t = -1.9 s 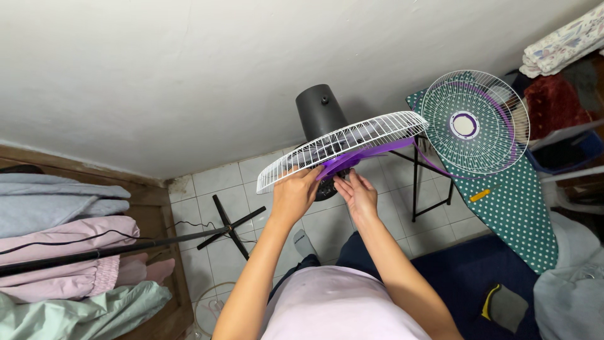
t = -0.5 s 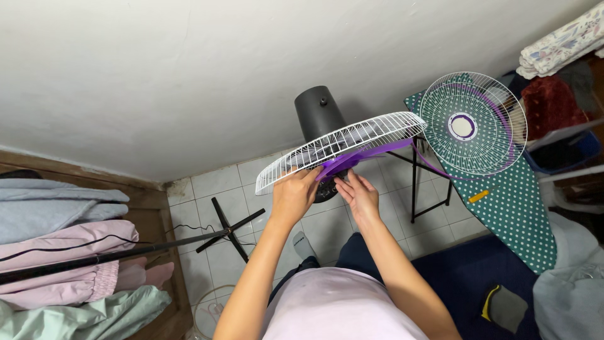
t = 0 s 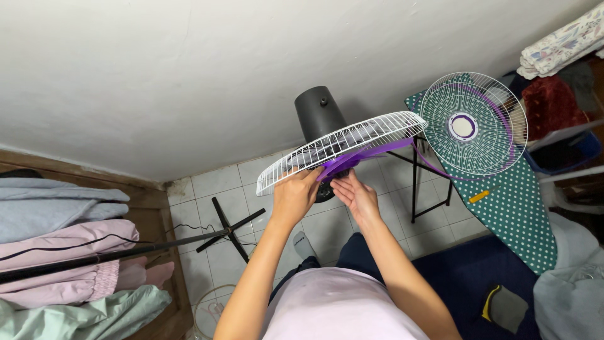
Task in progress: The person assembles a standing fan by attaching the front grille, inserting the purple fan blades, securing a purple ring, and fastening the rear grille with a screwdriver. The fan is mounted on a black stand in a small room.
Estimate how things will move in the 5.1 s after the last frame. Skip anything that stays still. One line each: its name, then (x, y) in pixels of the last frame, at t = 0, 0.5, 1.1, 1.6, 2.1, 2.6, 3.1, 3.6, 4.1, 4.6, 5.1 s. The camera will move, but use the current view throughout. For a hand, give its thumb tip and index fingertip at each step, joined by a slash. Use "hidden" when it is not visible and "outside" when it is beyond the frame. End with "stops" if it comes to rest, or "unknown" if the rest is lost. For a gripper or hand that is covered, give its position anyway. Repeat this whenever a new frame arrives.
right hand: (352, 170)/(339, 177) (350, 173)/(343, 175) (338, 179)/(346, 173) (342, 179)/(349, 170) (342, 176)/(345, 172) (351, 172)/(337, 177) (355, 170)/(333, 179) (348, 173)/(332, 178) (338, 178)/(342, 179) (344, 174)/(333, 180) (340, 175)/(336, 180)

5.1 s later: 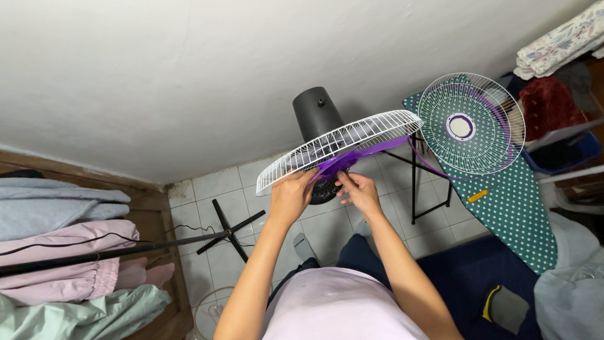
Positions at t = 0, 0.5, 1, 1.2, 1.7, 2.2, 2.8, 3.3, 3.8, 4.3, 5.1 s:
purple plastic ring: (459, 132) (459, 132) (459, 132) (459, 132) (459, 132) (459, 132) (459, 132) (459, 132) (459, 132) (464, 125) (455, 67)
white front grille with round badge: (460, 127) (460, 127) (460, 127) (460, 127) (460, 127) (460, 127) (460, 127) (460, 127) (466, 117) (495, 116) (483, 121)
left hand: (315, 181)/(317, 168) (315, 181)/(317, 167) (314, 180)/(316, 167) (315, 178)/(313, 166) (299, 200)/(291, 189) (311, 203)/(307, 191) (331, 193)/(329, 175) (444, 182)/(459, 166) (459, 164)/(459, 155) (452, 138)/(431, 145) (486, 104)/(479, 96)
right hand: (339, 173)/(336, 179) (339, 174)/(336, 180) (337, 174)/(335, 178) (336, 180)/(337, 180) (385, 175)/(395, 163) (382, 194)/(390, 174) (379, 187)/(389, 168) (462, 184)/(465, 179) (499, 141)/(486, 147) (528, 153)/(527, 150) (513, 151)/(502, 148)

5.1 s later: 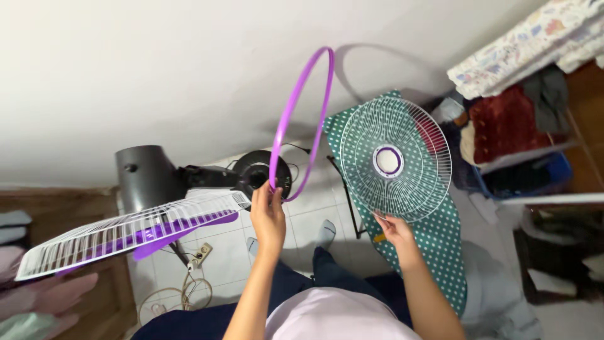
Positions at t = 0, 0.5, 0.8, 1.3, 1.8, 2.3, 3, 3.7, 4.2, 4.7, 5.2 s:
purple plastic ring: (302, 125) (289, 118) (255, 105) (161, 252) (108, 320) (107, 329) outside (145, 254) (157, 250) (157, 251) (195, 233)
white front grille with round badge: (388, 161) (384, 172) stops
left hand: (278, 190)/(273, 180) (236, 232)/(231, 217) (203, 267)/(200, 252) (200, 293)/(198, 283) outside outside outside outside outside outside (28, 301)/(9, 283)
right hand: (382, 211)/(376, 205) (364, 197)/(357, 205) (337, 174)/(334, 160) (226, 265)/(219, 244) outside outside outside (61, 321)/(39, 316) (80, 303)/(65, 294) (99, 293)/(84, 282) (199, 261)/(204, 230)

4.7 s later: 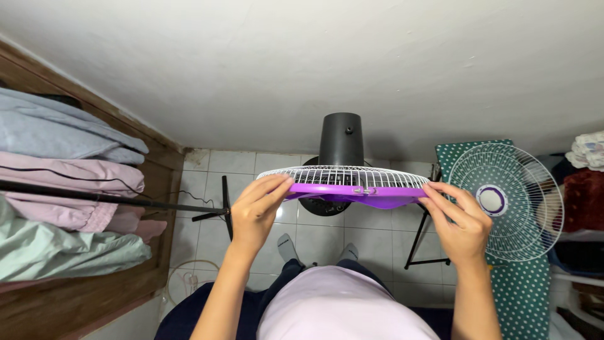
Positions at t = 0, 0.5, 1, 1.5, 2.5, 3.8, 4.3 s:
purple plastic ring: (351, 193) (345, 194) (346, 190) (343, 187) (326, 195) (334, 229) (335, 210)
left hand: (287, 193)/(291, 178) (253, 198)/(244, 177) (254, 190)/(251, 183) (255, 194)/(250, 184) (323, 192)/(325, 189) (319, 188)/(319, 189) (326, 192)/(326, 191)
right hand: (422, 197)/(428, 182) (415, 209)/(437, 183) (415, 202)/(416, 194) (410, 200)/(412, 197) (389, 198)/(389, 195) (390, 200)/(386, 192) (393, 198)/(391, 191)

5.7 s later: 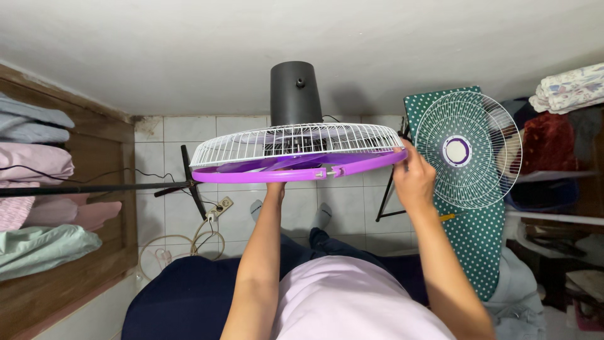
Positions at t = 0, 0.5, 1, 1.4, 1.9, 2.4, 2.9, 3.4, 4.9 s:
purple plastic ring: (298, 170) (293, 160) (294, 156) (268, 151) (287, 149) (285, 150) (290, 153) (291, 149) (307, 149)
right hand: (396, 150)/(400, 140) (363, 158)/(369, 133) (319, 161)/(318, 142) (266, 166)/(224, 154) (304, 157)/(271, 147) (304, 160)/(272, 147) (311, 156)/(281, 149) (317, 146)/(314, 132) (390, 154)/(394, 145)

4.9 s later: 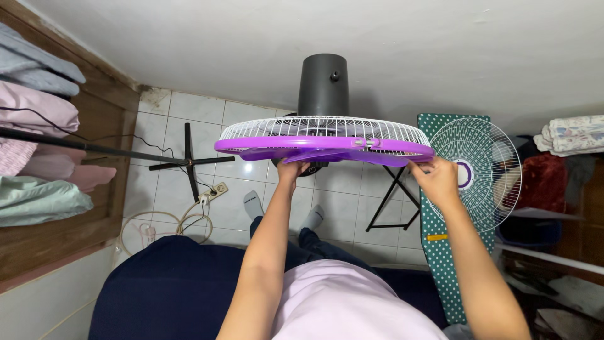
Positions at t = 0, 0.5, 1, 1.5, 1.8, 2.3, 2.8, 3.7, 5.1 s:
left hand: (301, 162)/(301, 156) (300, 161)/(301, 155) (300, 160)/(300, 156) (214, 167)/(210, 159) (216, 139)/(207, 119) (224, 144)/(216, 132) (223, 150)/(213, 134) (221, 156)/(210, 137) (222, 161)/(214, 150)
right hand: (408, 164)/(413, 155) (408, 162)/(414, 154) (411, 171)/(421, 147) (441, 159)/(445, 155) (355, 174)/(361, 161) (285, 158)/(266, 135) (281, 152)/(265, 136) (253, 145)/(262, 150) (258, 146)/(268, 149)

